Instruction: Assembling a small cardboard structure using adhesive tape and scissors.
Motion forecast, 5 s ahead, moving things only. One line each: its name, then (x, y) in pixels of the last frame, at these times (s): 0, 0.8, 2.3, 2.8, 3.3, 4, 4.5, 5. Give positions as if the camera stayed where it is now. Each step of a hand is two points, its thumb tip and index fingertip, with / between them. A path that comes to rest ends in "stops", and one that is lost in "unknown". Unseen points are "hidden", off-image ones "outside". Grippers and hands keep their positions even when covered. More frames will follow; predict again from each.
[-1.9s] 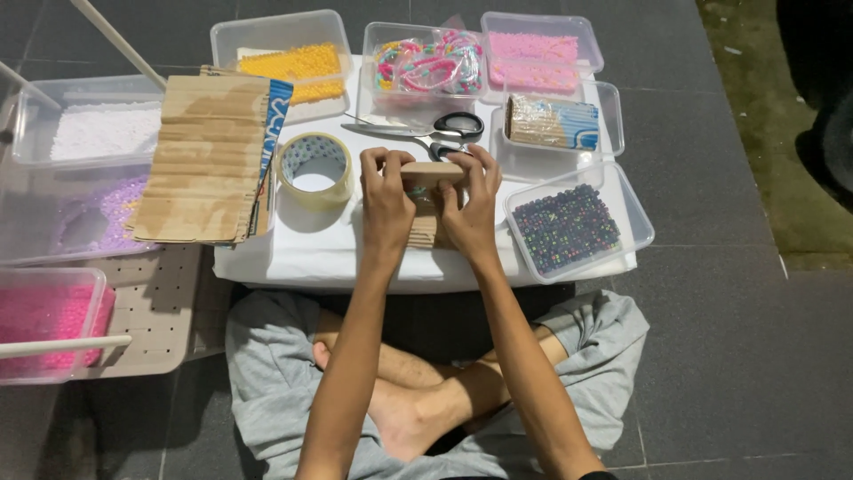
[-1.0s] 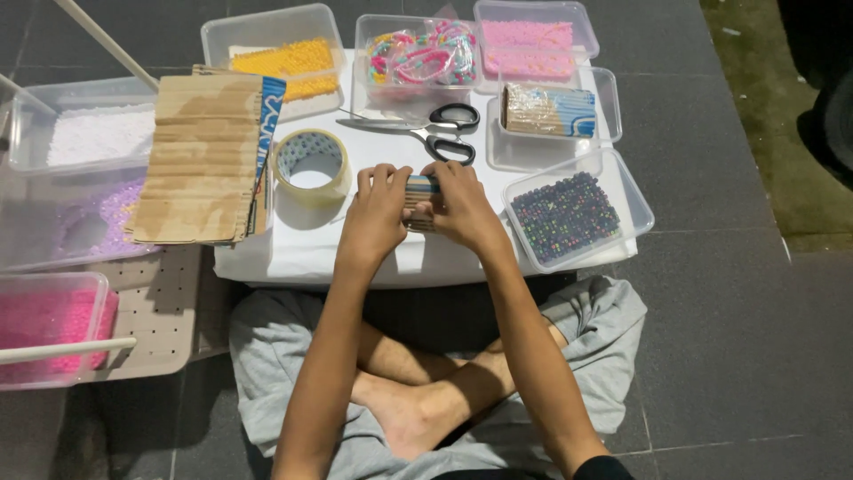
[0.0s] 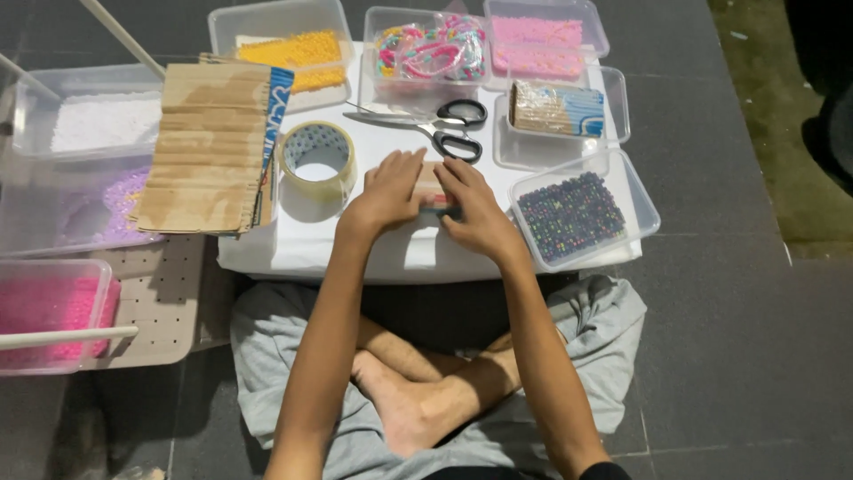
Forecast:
small folded cardboard piece: (429, 188) (435, 176) (438, 160) (442, 182) (442, 181) (437, 187) (434, 188) (443, 178)
left hand: (427, 197)/(425, 151) (430, 180)/(438, 170) (439, 190)/(415, 150) (426, 204)/(420, 159) (419, 174)/(437, 156) (421, 201)/(419, 154) (431, 231)/(429, 138) (444, 204)/(441, 150)
right hand: (445, 222)/(435, 166) (442, 191)/(444, 169) (433, 204)/(462, 160) (459, 193)/(472, 166) (438, 198)/(459, 149) (444, 199)/(448, 151) (443, 215)/(435, 152) (452, 204)/(444, 165)

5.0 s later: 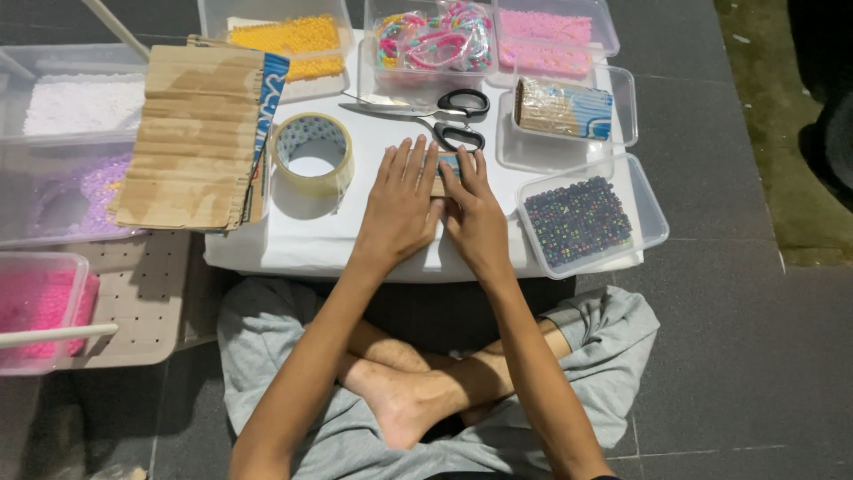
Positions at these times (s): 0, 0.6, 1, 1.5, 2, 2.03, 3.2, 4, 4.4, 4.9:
small folded cardboard piece: (439, 175) (440, 175) (437, 165) (438, 158) (435, 163) (435, 163) (431, 170) (432, 173) (431, 168) (426, 161)
left hand: (438, 202)/(437, 145) (454, 200)/(440, 146) (453, 191)/(439, 140) (439, 171)/(438, 150) (419, 194)/(429, 149) (417, 193)/(428, 149) (436, 195)/(418, 140) (438, 187)/(418, 151) (439, 184)/(417, 146) (386, 153)/(392, 136)
right hand: (448, 202)/(439, 162) (436, 223)/(449, 166) (431, 221)/(444, 158) (444, 189)/(440, 167) (449, 198)/(441, 166) (449, 196)/(442, 165) (436, 208)/(456, 153) (458, 183)/(504, 132) (451, 191)/(444, 167) (436, 210)/(419, 205)

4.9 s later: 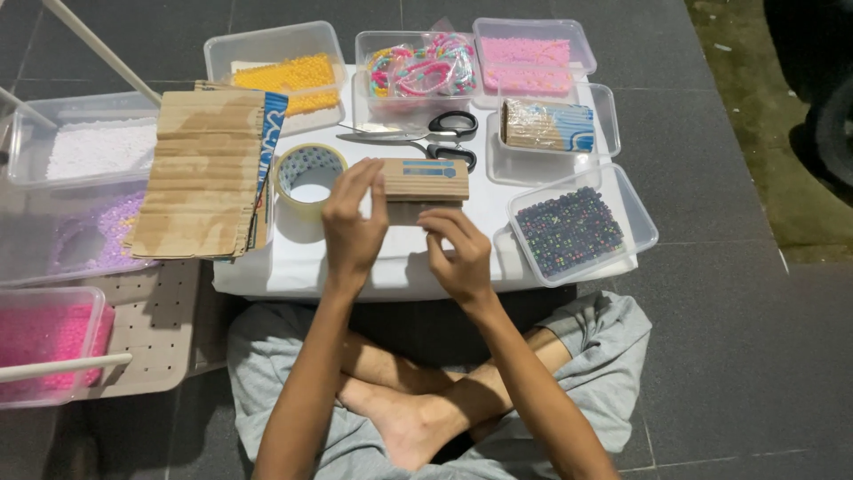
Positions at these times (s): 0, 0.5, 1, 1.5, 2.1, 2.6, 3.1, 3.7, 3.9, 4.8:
roll of clear tape: (311, 177) (308, 175) (312, 178) (314, 184) (325, 183) (316, 189) (332, 198) (341, 195) (343, 202) (345, 208)
left hand: (381, 175)/(385, 159) (322, 167)/(336, 161) (332, 194)/(339, 179) (335, 222)/(340, 199) (323, 226)/(332, 211) (338, 193)/(335, 182) (334, 184)/(337, 174) (349, 182)/(355, 184) (339, 150)/(346, 165) (346, 154)/(355, 140)
right hand: (431, 226)/(415, 222) (339, 231)/(354, 206) (347, 214)/(348, 214) (361, 221)/(361, 223) (366, 214)/(371, 215) (355, 173)/(344, 169) (362, 209)/(367, 192) (357, 221)/(355, 197) (353, 235)/(357, 221) (452, 152)/(436, 120)

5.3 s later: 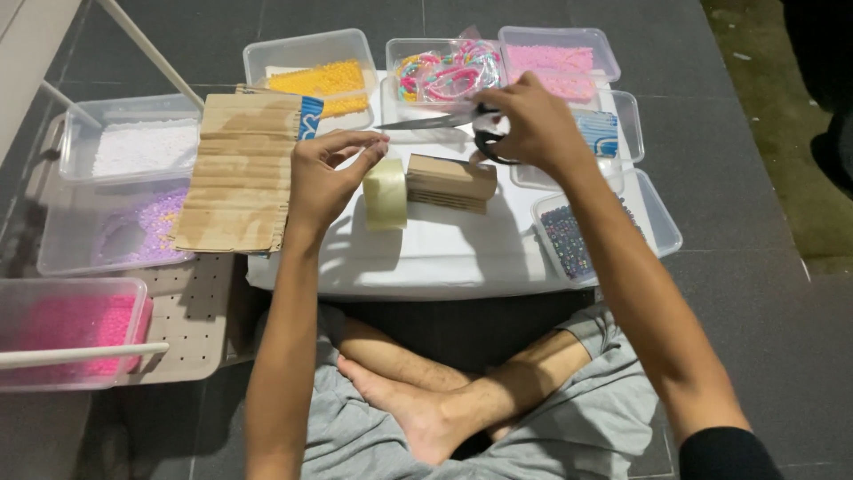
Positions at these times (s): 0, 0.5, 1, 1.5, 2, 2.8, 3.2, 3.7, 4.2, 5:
roll of clear tape: (384, 193) (384, 193) (384, 193) (384, 193) (384, 193) (362, 184) (367, 192) (360, 191) stops
black-handled scissors: (460, 120) (495, 169) (466, 169) (460, 170) (475, 149) (451, 135) stops
strip of clear tape: hidden hidden hidden hidden (280, 139) (370, 227) (385, 232) (409, 256) (444, 183) (400, 178)
left hand: (384, 149)/(384, 136) (392, 147)/(390, 136) (399, 149)/(398, 141) (400, 150)/(398, 142) (278, 158)/(310, 124) (388, 238)/(353, 155) (401, 228)/(374, 170) (414, 258)/(421, 199) (448, 180)/(441, 142) (394, 173)/(430, 160)
right hand: (484, 157)/(473, 99) (510, 223)/(515, 157) (469, 211)/(483, 158) (479, 205)/(479, 163) (474, 201)/(494, 152) (475, 160)/(468, 127) (466, 157)/(447, 127) (444, 202)/(437, 169) (440, 185)/(441, 183) (430, 225)/(421, 176)

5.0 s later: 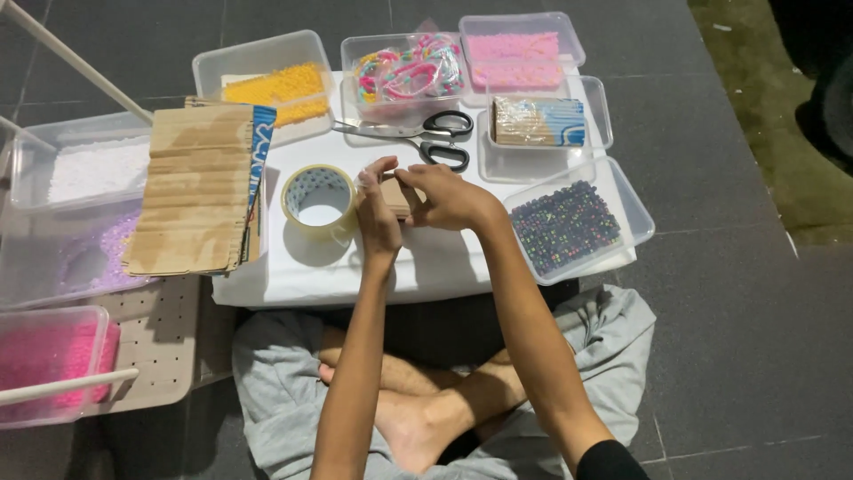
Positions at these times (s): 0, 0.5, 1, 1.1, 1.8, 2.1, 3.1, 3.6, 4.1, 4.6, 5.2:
small folded cardboard piece: (408, 196) (402, 176) (418, 198) (419, 196) (417, 201) (418, 201) (420, 190) (409, 180) (407, 180) (410, 187) (406, 188)
strip of clear tape: (367, 179) (356, 182) (370, 180) (384, 168) (393, 168) (405, 166) (431, 150) (418, 153) (413, 145) (402, 164) (400, 170)
left hand: (358, 174)/(398, 157) (348, 178)/(380, 147) (368, 171)/(395, 155) (387, 165)/(391, 156) (392, 166)/(387, 150) (402, 167)/(401, 161) (405, 178)/(390, 179) (402, 171)/(362, 152) (404, 172)/(365, 150) (407, 177)/(397, 145) (403, 182)/(399, 164)
right hand: (404, 224)/(393, 174) (409, 197)/(411, 166) (415, 239)/(403, 186) (421, 234)/(405, 186) (404, 177)/(397, 161) (412, 168)/(407, 170) (440, 144)/(427, 151) (415, 155)/(407, 146) (418, 144)/(409, 138) (410, 180)/(403, 166) (412, 182)/(405, 172)

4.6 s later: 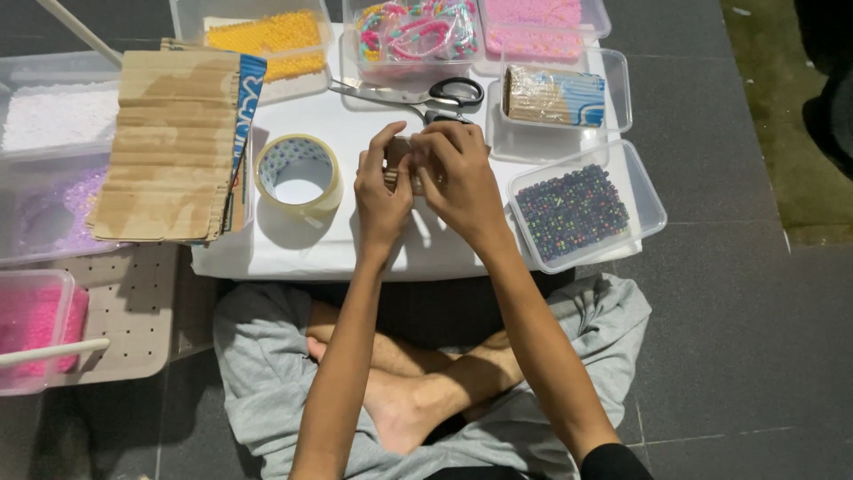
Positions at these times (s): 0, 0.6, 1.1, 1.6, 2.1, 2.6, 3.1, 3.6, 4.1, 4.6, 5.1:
small folded cardboard piece: (418, 168) (415, 168) (419, 172) (421, 168) (417, 168) (417, 173) (421, 175) (416, 176) (415, 184) (414, 182) (422, 186)
left hand: (413, 155)/(405, 120) (408, 161)/(406, 141) (404, 153)/(395, 127) (411, 161)/(379, 116) (414, 158)/(383, 116) (404, 155)/(381, 121) (407, 162)/(388, 132) (397, 152)/(397, 136) (406, 158)/(407, 138) (395, 147)/(397, 143) (395, 150)/(397, 155)
right hand: (418, 159)/(412, 144) (418, 162)/(412, 150) (421, 145)/(409, 143) (422, 150)/(419, 149) (413, 131)/(410, 126) (414, 139)/(397, 135) (420, 135)/(421, 123) (416, 139)/(405, 125) (411, 155)/(414, 149) (406, 154)/(401, 144) (398, 159)/(400, 145)

